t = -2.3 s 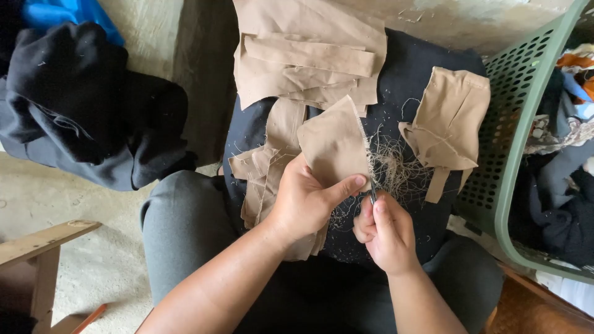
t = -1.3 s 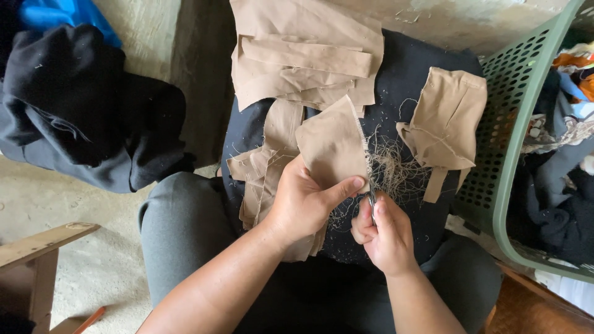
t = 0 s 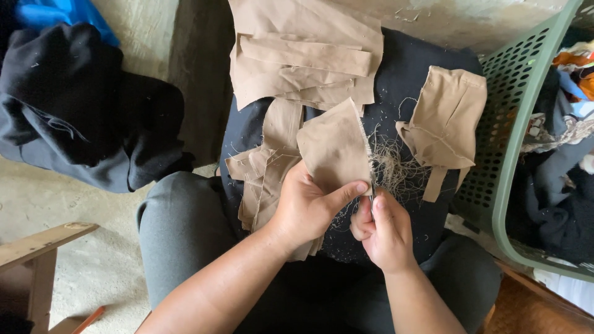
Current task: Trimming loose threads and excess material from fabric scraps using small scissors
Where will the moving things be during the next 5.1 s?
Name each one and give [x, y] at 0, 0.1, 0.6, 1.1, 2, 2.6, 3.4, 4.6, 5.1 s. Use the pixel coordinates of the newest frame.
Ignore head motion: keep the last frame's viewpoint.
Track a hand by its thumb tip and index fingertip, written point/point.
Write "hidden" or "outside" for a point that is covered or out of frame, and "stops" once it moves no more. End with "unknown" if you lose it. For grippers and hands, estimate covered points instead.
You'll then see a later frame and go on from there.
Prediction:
tan fabric scrap with a frayed edge: [336, 148] [336, 148] [335, 148] [334, 146] [341, 153] [341, 151] [351, 156] [329, 144] [327, 144]
small metal thread snips: [373, 194] [373, 194] [373, 193] [372, 195] [376, 197] [377, 192] [399, 192] [372, 201] [371, 198]
left hand: [370, 186]/[356, 170] [370, 186]/[356, 171] [368, 185]/[354, 171] [370, 186]/[354, 169] [375, 195]/[358, 185] [375, 196]/[358, 184] [375, 201]/[369, 191] [368, 181]/[353, 168] [366, 181]/[348, 169]
right hand: [381, 195]/[363, 218] [381, 195]/[363, 216] [381, 195]/[364, 216] [382, 196]/[364, 217] [386, 195]/[370, 218] [384, 195]/[370, 219] [378, 199]/[372, 198] [384, 201]/[358, 219] [382, 200]/[359, 219]

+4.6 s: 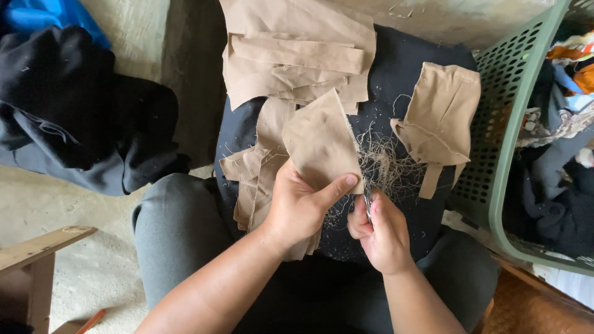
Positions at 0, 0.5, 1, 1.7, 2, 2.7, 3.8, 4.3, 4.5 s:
tan fabric scrap with a frayed edge: [323, 143] [320, 143] [320, 143] [333, 149] [335, 150] [324, 145] stops
small metal thread snips: [368, 199] [366, 196] [366, 195] [395, 187] [409, 178] [368, 202] [368, 202] [373, 205] [377, 204]
left hand: [362, 180]/[347, 167] [360, 179]/[342, 168] [359, 178]/[341, 169] [364, 190]/[351, 178] [364, 191]/[353, 181] [366, 182]/[347, 167] [365, 183]/[346, 169] stops
right hand: [379, 199]/[354, 218] [377, 198]/[355, 217] [375, 198]/[357, 217] [372, 198]/[367, 188] [386, 187]/[375, 188] [380, 197]/[354, 218] [379, 197]/[356, 219] [387, 199]/[361, 219] [390, 198]/[362, 218]

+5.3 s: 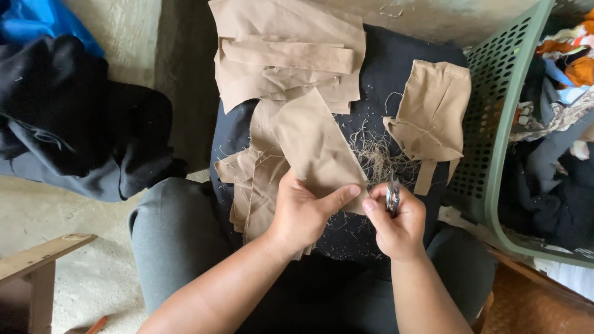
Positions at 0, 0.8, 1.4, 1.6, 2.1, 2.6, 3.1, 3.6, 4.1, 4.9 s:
tan fabric scrap with a frayed edge: [318, 151] [304, 146] stops
small metal thread snips: [393, 196] [361, 191] stops
left hand: [362, 187]/[345, 170] [355, 180]/[326, 158] [357, 181]/[325, 159] [355, 182]/[325, 161] [354, 183]/[324, 163] [356, 180]/[325, 157] stops
right hand: [367, 201]/[367, 200] [371, 194]/[350, 216] [370, 194]/[356, 218] stops

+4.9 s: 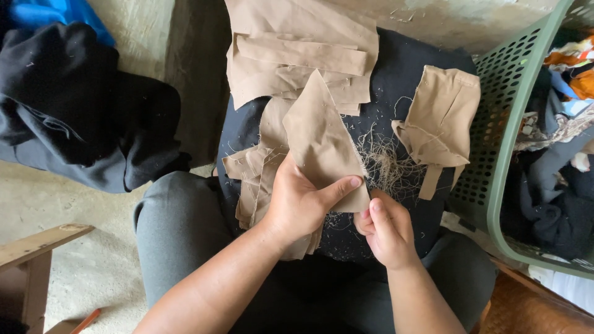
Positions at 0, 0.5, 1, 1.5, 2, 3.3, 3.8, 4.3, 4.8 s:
tan fabric scrap with a frayed edge: [322, 148] [323, 147] [325, 147] [327, 147] [325, 147] [327, 149] [330, 152] [326, 151] [334, 157]
left hand: [372, 183]/[341, 160] [371, 186]/[340, 161] [374, 186]/[344, 159] [374, 184]/[344, 156] [370, 180]/[342, 157] [374, 182]/[349, 162] [366, 177]/[349, 159] [365, 174]/[347, 159] [372, 181]/[352, 167]

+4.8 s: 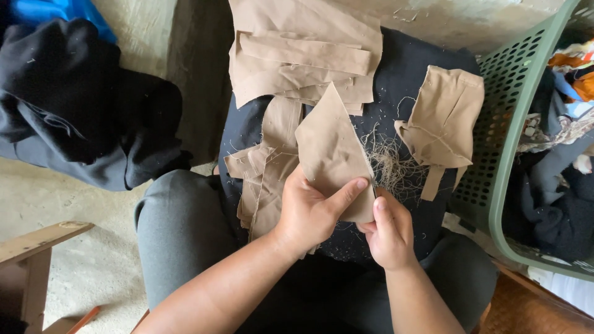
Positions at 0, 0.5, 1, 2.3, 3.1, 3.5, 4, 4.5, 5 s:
small metal thread snips: [374, 189] [374, 190] [373, 188] [376, 189] [374, 187] [377, 186] [376, 186] [387, 196] [370, 192]
left hand: [373, 182]/[353, 168] [372, 182]/[352, 169] [371, 182]/[351, 168] [373, 188]/[357, 176] [372, 187]/[356, 172] [378, 193]/[362, 179] [377, 193]/[361, 179] [370, 184]/[354, 173] [368, 176]/[349, 164]
right hand: [381, 196]/[370, 221] [378, 196]/[366, 219] [376, 194]/[367, 219] [384, 190]/[365, 214] [385, 192]/[366, 219] [385, 192]/[362, 208] [381, 197]/[364, 211] [368, 206]/[364, 214] [382, 199]/[347, 202]

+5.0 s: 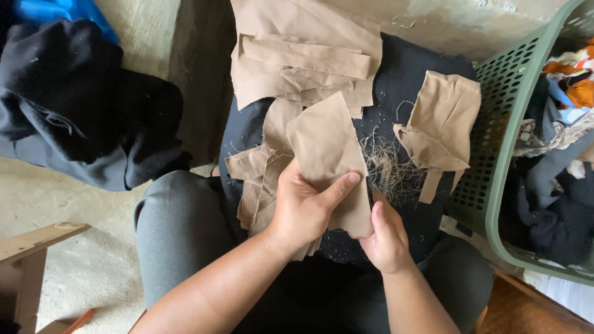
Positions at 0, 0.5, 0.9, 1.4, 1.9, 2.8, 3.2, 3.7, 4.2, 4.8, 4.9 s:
left hand: [369, 177]/[350, 165] [370, 181]/[350, 167] [372, 180]/[350, 166] [374, 183]/[350, 166] [371, 177]/[352, 173] [358, 172]/[343, 164] [359, 173]/[344, 169] stops
right hand: [382, 200]/[348, 202] [382, 200]/[350, 189] [381, 200]/[351, 193] [382, 201]/[356, 209] [382, 203]/[348, 199] [379, 201]/[357, 222] [381, 198]/[356, 218] [381, 198]/[361, 223] [384, 201]/[353, 209] [381, 201]/[357, 217] [382, 202]/[360, 218]

